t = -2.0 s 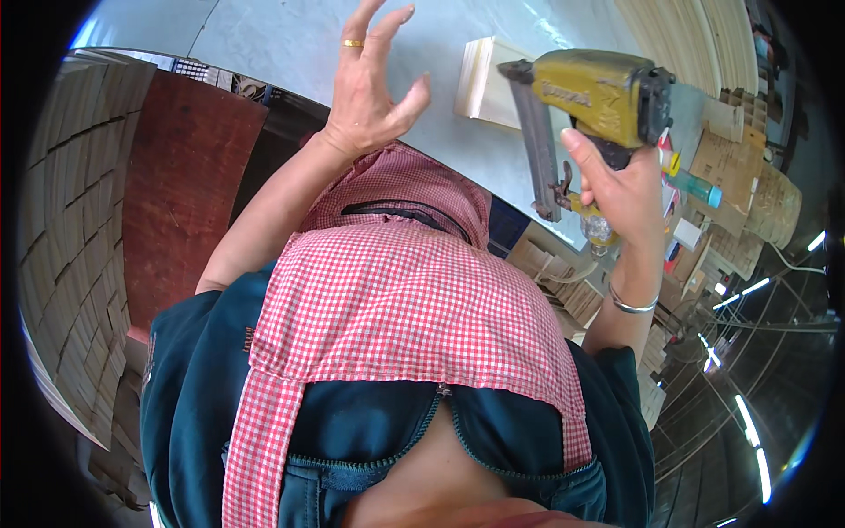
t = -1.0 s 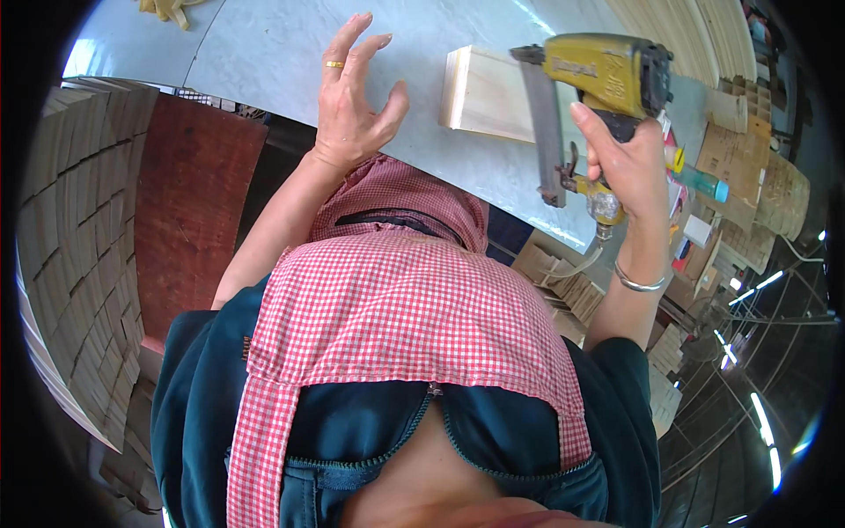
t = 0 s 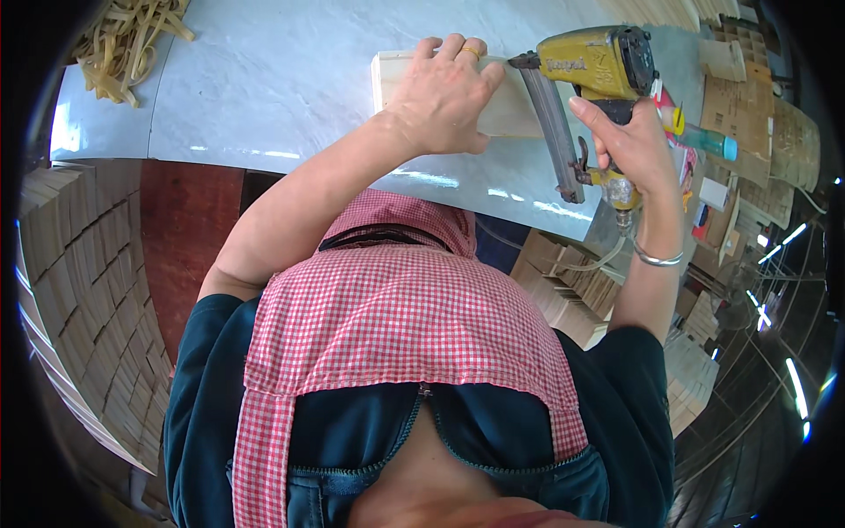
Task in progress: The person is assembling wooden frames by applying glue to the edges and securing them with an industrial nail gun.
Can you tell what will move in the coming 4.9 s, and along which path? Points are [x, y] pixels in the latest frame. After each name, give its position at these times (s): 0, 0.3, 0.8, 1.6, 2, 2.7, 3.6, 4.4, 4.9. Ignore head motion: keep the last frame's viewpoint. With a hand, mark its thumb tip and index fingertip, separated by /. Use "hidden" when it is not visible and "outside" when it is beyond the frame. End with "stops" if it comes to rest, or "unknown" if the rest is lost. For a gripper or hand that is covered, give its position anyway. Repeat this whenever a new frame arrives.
yellow pneumatic nail gun: [594, 92] [604, 89] [636, 189] [619, 236] [604, 291] [604, 291] hidden hidden hidden
rectangular wooden box frame: [459, 95] [469, 96] [446, 45] [253, 49] hidden hidden hidden hidden hidden
left hand: [475, 123]/[485, 71] [472, 125]/[485, 75] [400, 56]/[401, 30] [260, 144]/[262, 131] unknown
right hand: [574, 101]/[581, 116] [585, 98]/[593, 113] [618, 198]/[633, 193] [617, 161]/[610, 168] [546, 90]/[543, 105] [537, 102]/[529, 119] [676, 42]/[661, 51] [684, 11]/[680, 23] [706, 20]/[692, 29]

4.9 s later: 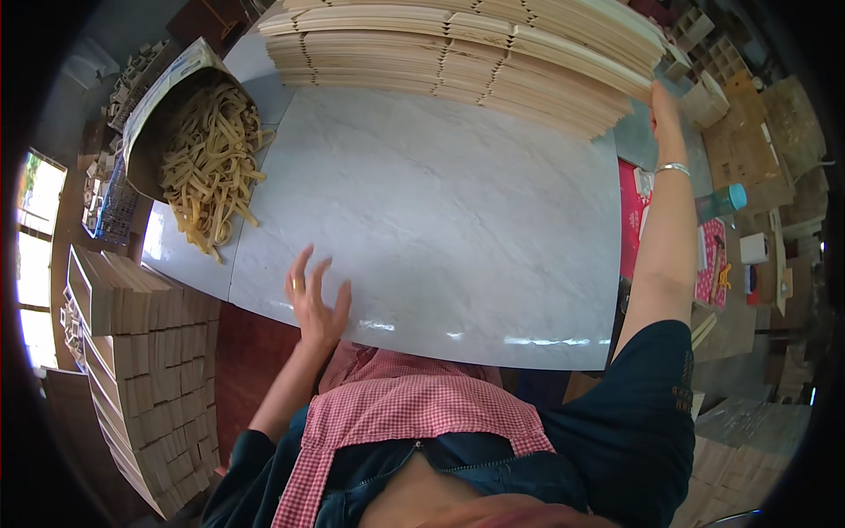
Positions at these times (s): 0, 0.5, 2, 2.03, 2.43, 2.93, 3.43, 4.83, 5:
bunch of grooved wooden slats: [465, 32] [458, 37] [449, 213] [451, 213] [449, 217] [452, 185] [449, 218] [450, 235] [449, 236]
left hand: [344, 281]/[330, 255] [387, 197]/[376, 162] [409, 241]/[413, 249] [408, 245]/[412, 254] [316, 233]/[325, 203] [309, 199]/[321, 169] [303, 241]/[308, 207] [291, 294]/[284, 268] [271, 275]/[256, 250]
right hand: [651, 79]/[646, 100] [631, 80]/[630, 101] [630, 322]/[643, 325] [634, 319]/[647, 323] [583, 269]/[589, 239] [585, 240]/[582, 213] [578, 286]/[580, 261] [574, 337]/[588, 318] [605, 330]/[618, 318]

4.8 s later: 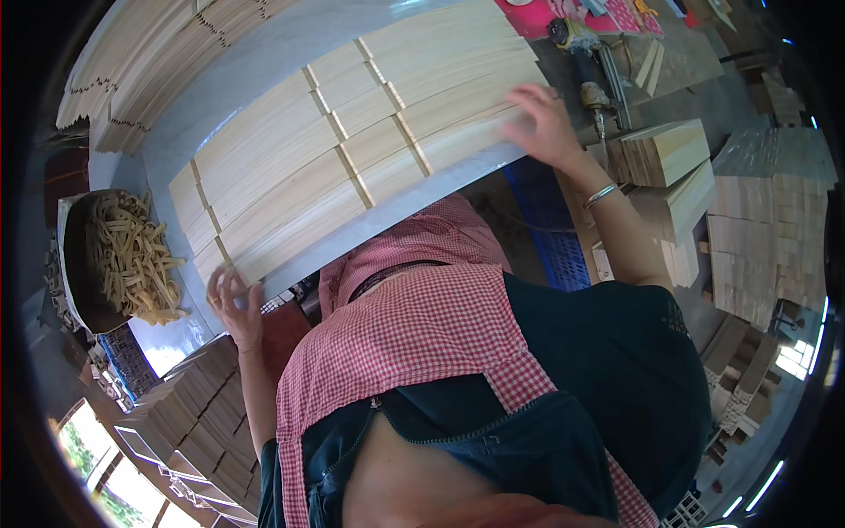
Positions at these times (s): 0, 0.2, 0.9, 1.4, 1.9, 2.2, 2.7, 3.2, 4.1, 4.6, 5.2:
bunch of grooved wooden slats: [351, 129] [351, 131] [354, 137] [350, 140] [350, 142] [350, 144] [351, 143] [352, 143] [344, 142] [345, 123] [334, 105]
left hand: [250, 285]/[228, 270] [228, 285]/[205, 278] [205, 268]/[188, 264] [212, 248]/[196, 249] [197, 224]/[182, 226] [199, 222]/[187, 225] [190, 195]/[177, 198] [194, 189]/[181, 191] [375, 220]/[342, 161] [373, 197]/[340, 143] unknown
right hand: [510, 126]/[508, 98] [542, 103]/[547, 83] [544, 74]/[547, 58] [539, 70]/[538, 56] [522, 45]/[520, 33] [520, 44]/[521, 33] [506, 23]/[509, 15] [506, 23]/[511, 14] [357, 56]/[354, 40] [312, 63]/[320, 59] [305, 44]/[311, 39]

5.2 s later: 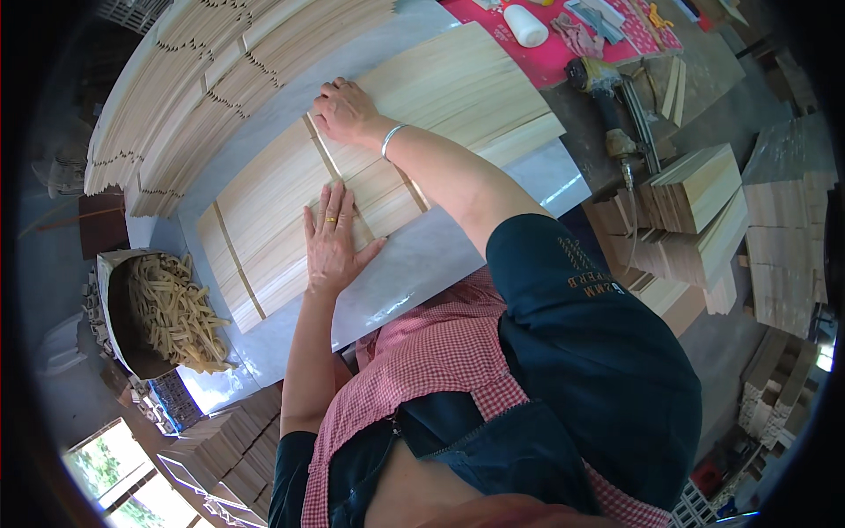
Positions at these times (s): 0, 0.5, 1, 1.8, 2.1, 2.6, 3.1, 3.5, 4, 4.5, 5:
yellow pneumatic nail gun: [609, 106] [609, 103] [625, 92] stops
white glue bottle with red nozzle: [524, 25] [524, 25] [524, 25] [538, 23] [525, 28] [522, 28] [542, 43] [560, 62] [586, 92] [610, 124] [541, 33]
right hand: [321, 113]/[326, 106] [597, 115]/[603, 95] [545, 50]/[563, 35] [554, 13]/[567, 23] [534, 15]/[547, 29] [526, 15]/[542, 29] [548, 33]/[560, 42] [567, 53]/[578, 60] [594, 85]/[603, 90] [619, 114]/[626, 120] [549, 23]/[557, 39]

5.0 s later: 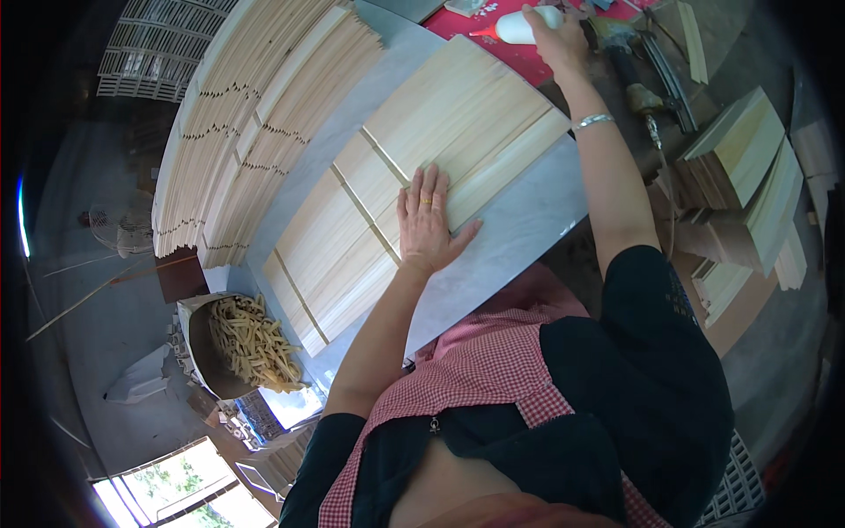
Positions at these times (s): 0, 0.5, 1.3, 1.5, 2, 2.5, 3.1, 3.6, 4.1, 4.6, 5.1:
white glue bottle with red nozzle: [526, 25] [513, 24] [564, 51] [577, 60] [612, 86] [566, 87] [402, 103] [442, 135] [498, 199] [388, 151] [375, 140]
right hand: [528, 11]/[546, 25] [518, 10]/[531, 17] [564, 37]/[585, 43] [578, 45]/[598, 52] [614, 71]/[630, 75] [571, 67]/[578, 74] [392, 97]/[425, 88] [435, 128]/[465, 112] [498, 188]/[520, 167] [385, 142]/[411, 130] [367, 139]/[397, 122]

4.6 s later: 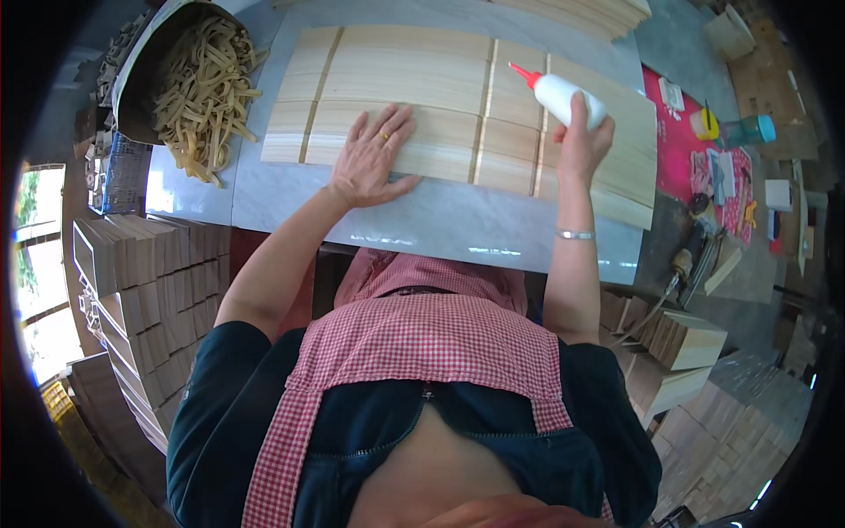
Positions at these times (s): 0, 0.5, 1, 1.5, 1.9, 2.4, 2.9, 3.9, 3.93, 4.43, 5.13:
white glue bottle with red nozzle: [566, 100] [542, 72] [538, 172] [537, 185] [431, 54] [393, 29] [380, 70] [358, 151] [371, 144] [683, 156] [682, 132]
right hand: [581, 98]/[585, 109] [546, 66]/[564, 83] [547, 166]/[563, 171] [553, 175]/[557, 174] [436, 45]/[454, 55] [388, 19]/[417, 28] [374, 61]/[408, 62] [369, 144]/[388, 143] [383, 139]/[397, 140] [683, 161]/[689, 171] [610, 185]/[629, 159]

